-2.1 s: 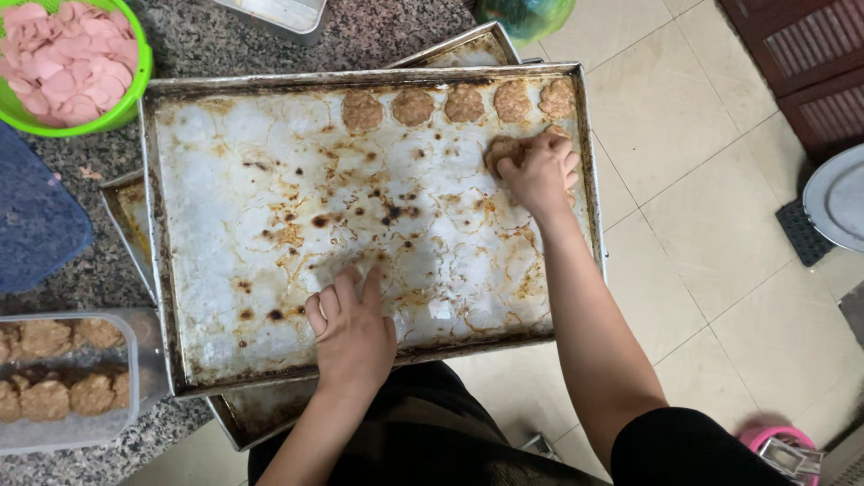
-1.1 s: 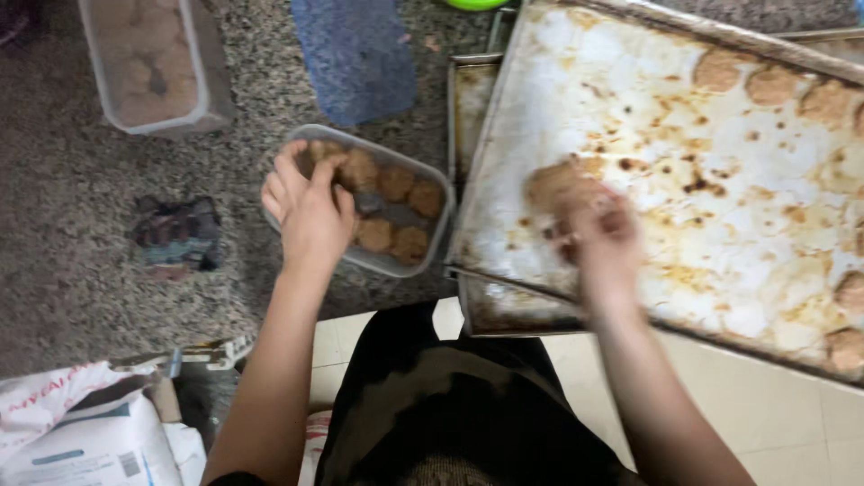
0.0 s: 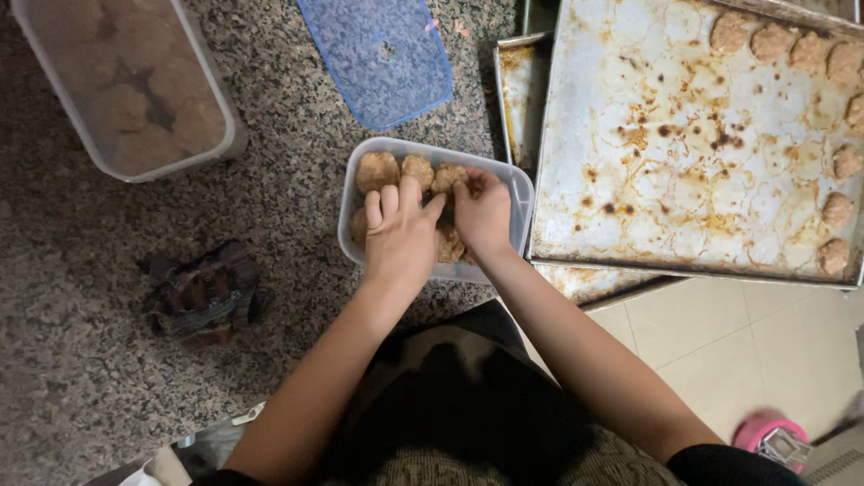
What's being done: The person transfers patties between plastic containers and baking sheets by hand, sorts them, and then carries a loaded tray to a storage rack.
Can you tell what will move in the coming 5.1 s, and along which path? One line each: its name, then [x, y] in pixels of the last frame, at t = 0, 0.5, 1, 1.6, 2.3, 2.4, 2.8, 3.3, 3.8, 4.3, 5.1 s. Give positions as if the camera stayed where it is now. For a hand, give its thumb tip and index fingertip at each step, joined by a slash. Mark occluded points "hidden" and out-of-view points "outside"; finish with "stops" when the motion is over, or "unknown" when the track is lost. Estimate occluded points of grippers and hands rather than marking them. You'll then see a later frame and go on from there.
clear plastic container of patties: [435, 211] [438, 211] [464, 227] [464, 227] [464, 227] [464, 227] [464, 227] [464, 227] [464, 227] [464, 227] [457, 214]
small stack of brown patties: [470, 182] [485, 194] [522, 189] hidden hidden hidden hidden hidden hidden hidden hidden
round brown patty: [833, 255] [833, 255] [833, 255] [796, 252] [811, 211] [796, 207] [805, 211] [791, 211] [806, 220] [771, 187] [511, 212]
round brown patty: [838, 209] [838, 209] [838, 209] [838, 209] [830, 215] [828, 215] [823, 218] [807, 218] [825, 227] [792, 197] [516, 222]
left hand: [431, 227]/[440, 197] [426, 223]/[439, 187] [521, 231]/[541, 187] [701, 285]/[741, 246] [728, 282]/[761, 240] [727, 283]/[758, 240] [724, 284]/[750, 239] [726, 282]/[754, 238] [718, 278]/[747, 238] [634, 262]/[652, 212] [422, 152]/[445, 118]
right hand: [459, 184]/[468, 175] [474, 218]/[487, 184] [591, 212]/[609, 183] [783, 262]/[797, 261] [780, 221]/[788, 219] [767, 213]/[784, 209] [781, 209]/[804, 207] [768, 212]/[786, 216] [773, 227]/[803, 218] [749, 193]/[783, 178] [509, 216]/[528, 202]

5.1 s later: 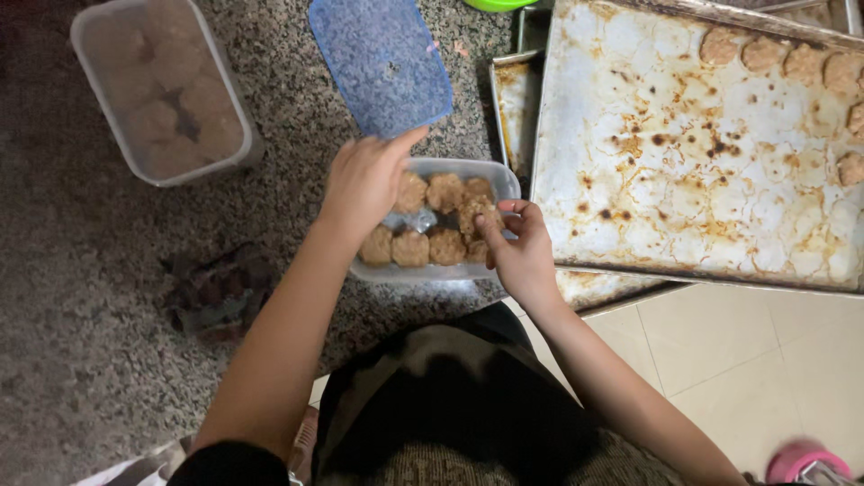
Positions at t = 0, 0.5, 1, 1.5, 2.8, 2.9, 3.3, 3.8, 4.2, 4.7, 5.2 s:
round brown patty: [479, 216] [410, 181] [385, 185] hidden hidden hidden hidden hidden hidden hidden hidden
round brown patty: [481, 223] [414, 186] hidden hidden hidden hidden hidden hidden hidden hidden hidden
round brown patty: [718, 47] [718, 47] [718, 47] [718, 47] [718, 47] [718, 47] [718, 47] [719, 46] [758, 61] [747, 68] [796, 85]
round brown patty: [763, 55] [763, 55] [763, 55] [763, 55] [763, 55] [763, 55] [763, 55] [763, 55] [852, 59] [809, 59] [849, 79]
left hand: [399, 162]/[420, 131] [383, 261]/[343, 213] [369, 207]/[339, 166] [371, 207]/[345, 172] [426, 209]/[394, 153] [457, 200]/[433, 147] [632, 200]/[631, 146] [669, 222]/[657, 168] [678, 216]/[667, 160] [683, 213]/[663, 161] [659, 209]/[638, 157]
right hand: [480, 221]/[500, 209] [415, 180]/[423, 177] [379, 177]/[385, 161] [388, 187]/[390, 166] [496, 201]/[506, 188] [551, 195]/[561, 185] [733, 139]/[739, 132] [695, 58]/[723, 41] [736, 72]/[755, 64] [719, 81]/[751, 60] [754, 97]/[778, 84]

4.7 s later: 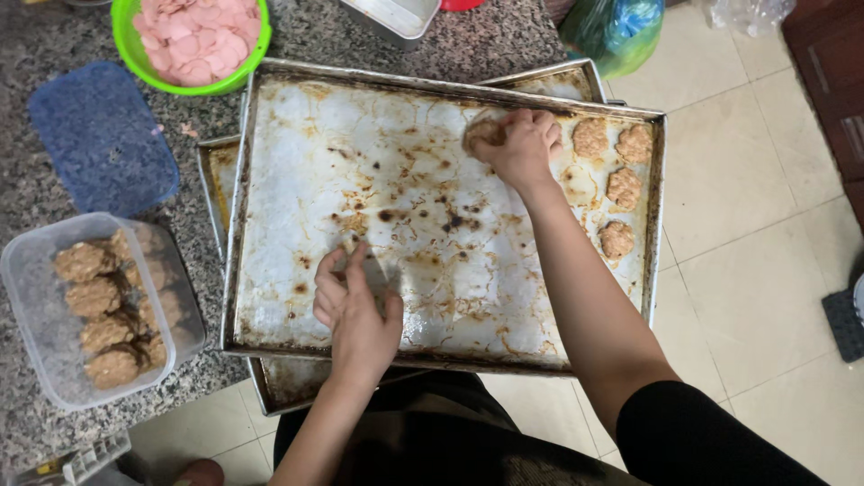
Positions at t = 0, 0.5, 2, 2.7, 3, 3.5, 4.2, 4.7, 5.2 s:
clear plastic container of patties: [100, 311] [100, 311] [101, 341] [112, 339] [123, 337] [125, 338] [120, 342] [119, 340] [112, 339]
round brown patty: [485, 136] [495, 158] [24, 324] [12, 326] [4, 325] outside outside outside outside
round brown patty: [494, 134] [504, 157] hidden hidden hidden hidden [62, 309] [64, 311] [81, 317]
left hand: [392, 296]/[356, 245] [361, 294]/[322, 244] [57, 354]/[64, 341] [74, 349]/[79, 325] [81, 353]/[88, 323] [86, 357]/[85, 323] [83, 360]/[88, 330] [81, 360]/[84, 333] [75, 356]/[80, 330]
right hand: [474, 147]/[507, 125] [489, 165]/[504, 153] [97, 325]/[106, 303] [106, 326]/[116, 304] [98, 322]/[108, 305] [86, 314]/[92, 298] [87, 319]/[93, 305] [79, 317]/[88, 297] [96, 325]/[108, 310]

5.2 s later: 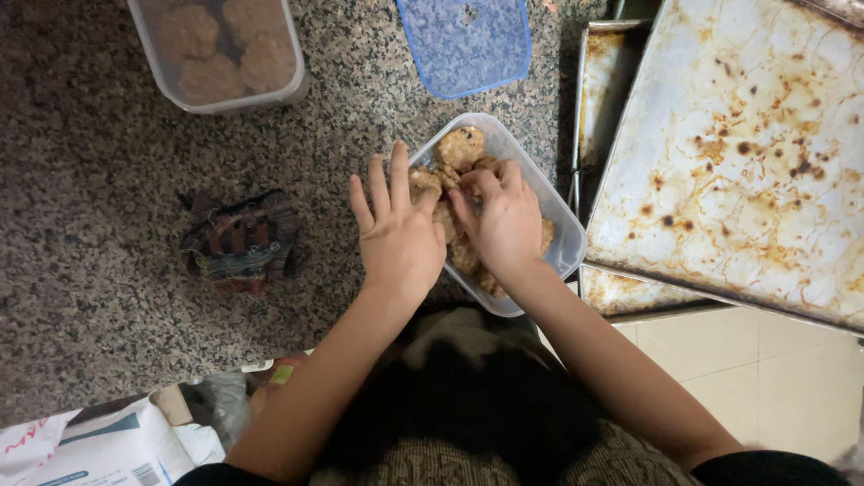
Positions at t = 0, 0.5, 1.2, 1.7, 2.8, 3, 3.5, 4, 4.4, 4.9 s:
clear plastic container of patties: [491, 213] [495, 212] [494, 213] [494, 210] [495, 212] [496, 209] [519, 207] stops
round brown patty: [464, 182] [462, 178] [459, 171] [455, 164] [453, 167] [458, 166] hidden hidden hidden hidden
left hand: [435, 221]/[431, 194] [437, 220]/[432, 194] [437, 217]/[428, 198] [436, 220]/[428, 195] [441, 211]/[447, 171] [443, 209]/[447, 167] [541, 225]/[565, 169] [684, 285]/[721, 232] [709, 285]/[747, 235] [718, 277]/[760, 222]
right hand: [455, 193]/[469, 180] [450, 198]/[463, 175] [451, 193]/[464, 174] [445, 182]/[462, 172] [459, 185]/[459, 171] [471, 185]/[475, 172] [636, 191]/[636, 178] [831, 224]/[844, 219] [841, 207]/[857, 216] outside

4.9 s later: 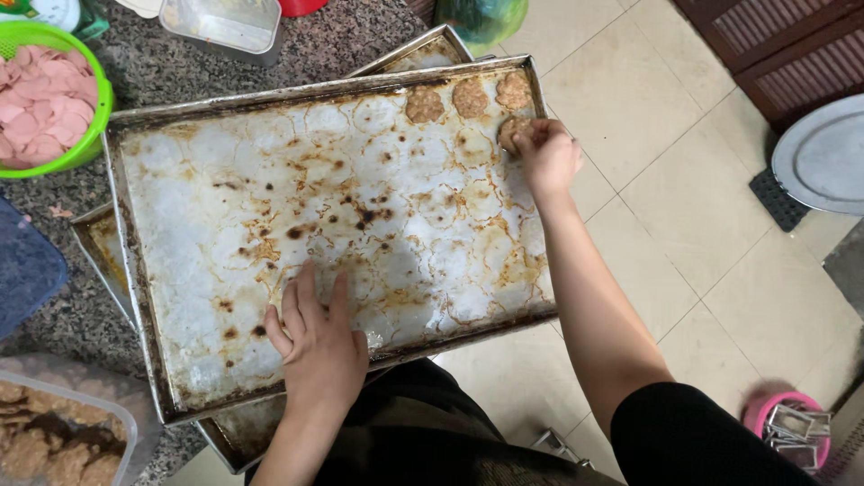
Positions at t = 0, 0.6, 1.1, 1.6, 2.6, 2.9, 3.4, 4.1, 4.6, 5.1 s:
clear plastic container of patties: [65, 429] [65, 429] [65, 429] [65, 429] [72, 402] [50, 406] [31, 416] stops
round brown patty: [514, 134] [517, 145] [494, 149] outside outside hidden hidden hidden hidden hidden
round brown patty: [517, 138] [519, 149] [492, 158] outside hidden hidden hidden hidden hidden hidden
round brown patty: [424, 104] [424, 104] [424, 104] [424, 104] [424, 104] [424, 104] [424, 104] [430, 98] [463, 86] [467, 102]
round brown patty: [470, 97] [470, 97] [470, 97] [470, 97] [470, 97] [470, 97] [470, 97] [476, 75] [474, 81] [476, 103]
left hand: [356, 336]/[339, 275] [357, 332]/[335, 273] [310, 334]/[282, 278] [72, 453]/[55, 425] [109, 448]/[76, 420] [97, 440]/[55, 404] [221, 356]/[192, 303] [354, 304]/[322, 250] [376, 292]/[347, 237] [377, 290]/[345, 229]
right hand: [516, 139]/[535, 128] [510, 156]/[536, 137] [499, 159]/[515, 151] [133, 406]/[131, 382] [97, 391]/[94, 374] [89, 401]/[93, 382] [401, 200]/[408, 186] [427, 107]/[446, 89] [464, 90]/[484, 76] [466, 120]/[481, 91]

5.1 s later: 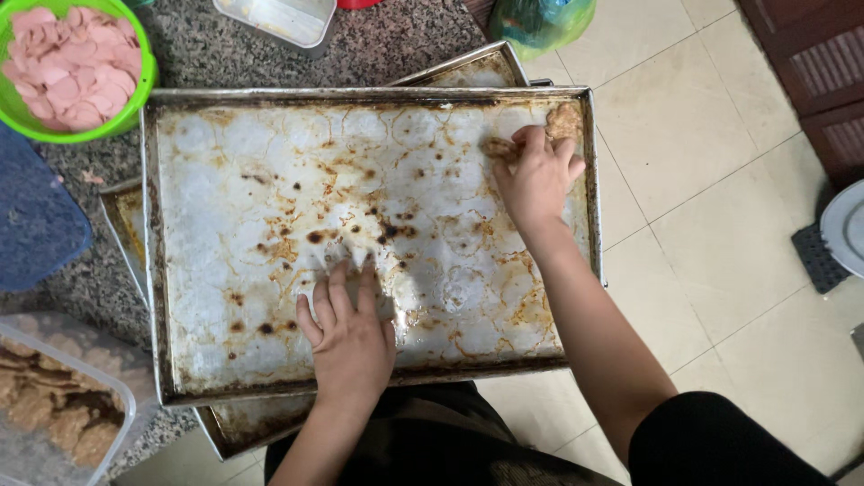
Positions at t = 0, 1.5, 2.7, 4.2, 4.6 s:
clear plastic container of patties: [61, 400] [46, 388] [50, 380] [58, 386] [58, 386]
round brown patty: [502, 149] [81, 415] [99, 397] hidden hidden
round brown patty: [510, 151] [101, 411] [116, 396] hidden hidden
round brown patty: [564, 121] [564, 121] [564, 121] [584, 100] [567, 108]
left hand: [385, 324]/[363, 263] [86, 459]/[79, 440] [108, 440]/[97, 426] [395, 306]/[386, 264] [369, 300]/[354, 257]
right hand: [498, 163]/[518, 137] [111, 412]/[106, 381] [119, 391]/[123, 364] [583, 114]/[607, 98] [560, 109]/[587, 95]

